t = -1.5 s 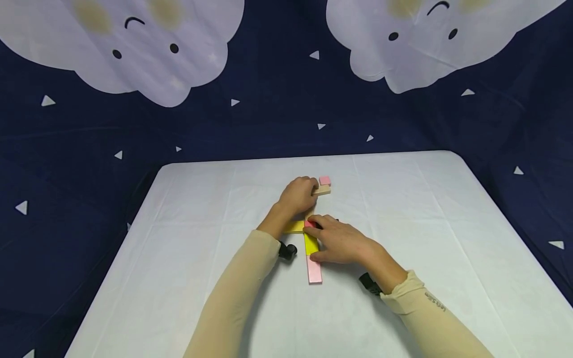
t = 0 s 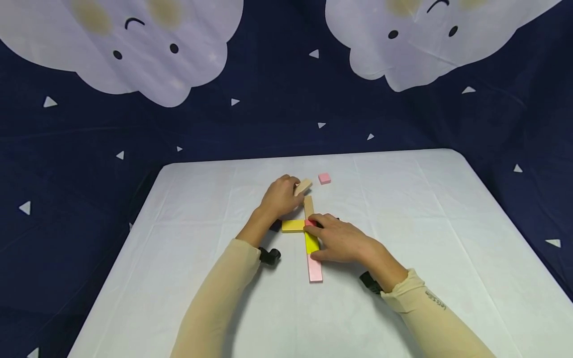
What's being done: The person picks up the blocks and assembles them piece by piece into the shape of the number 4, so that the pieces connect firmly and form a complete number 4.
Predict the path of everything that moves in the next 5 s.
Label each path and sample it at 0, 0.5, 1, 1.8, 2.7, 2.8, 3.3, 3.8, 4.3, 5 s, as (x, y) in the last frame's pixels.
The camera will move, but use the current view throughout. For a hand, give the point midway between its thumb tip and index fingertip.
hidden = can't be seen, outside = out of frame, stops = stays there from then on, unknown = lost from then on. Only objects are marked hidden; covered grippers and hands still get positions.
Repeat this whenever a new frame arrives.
plain wooden rectangular block: (302, 188) (294, 193) (289, 196) (289, 205) (289, 204) (289, 204) (289, 204) hidden hidden hidden
left hand: (300, 189) (294, 193) (290, 196) (290, 205) (290, 201) (289, 199) (290, 199) (297, 195) (306, 189) (316, 181)

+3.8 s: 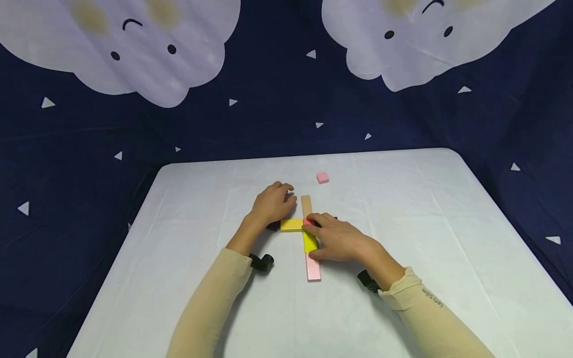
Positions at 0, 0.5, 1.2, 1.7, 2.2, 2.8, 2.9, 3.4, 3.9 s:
small pink square block: (322, 178) (322, 178) (322, 178) (322, 178) (323, 177) (321, 181) (318, 181) (303, 182) (296, 187)
left hand: (295, 193) (303, 188) (313, 180) (319, 175) (320, 178) (320, 181) (318, 182) (303, 182) (296, 188)

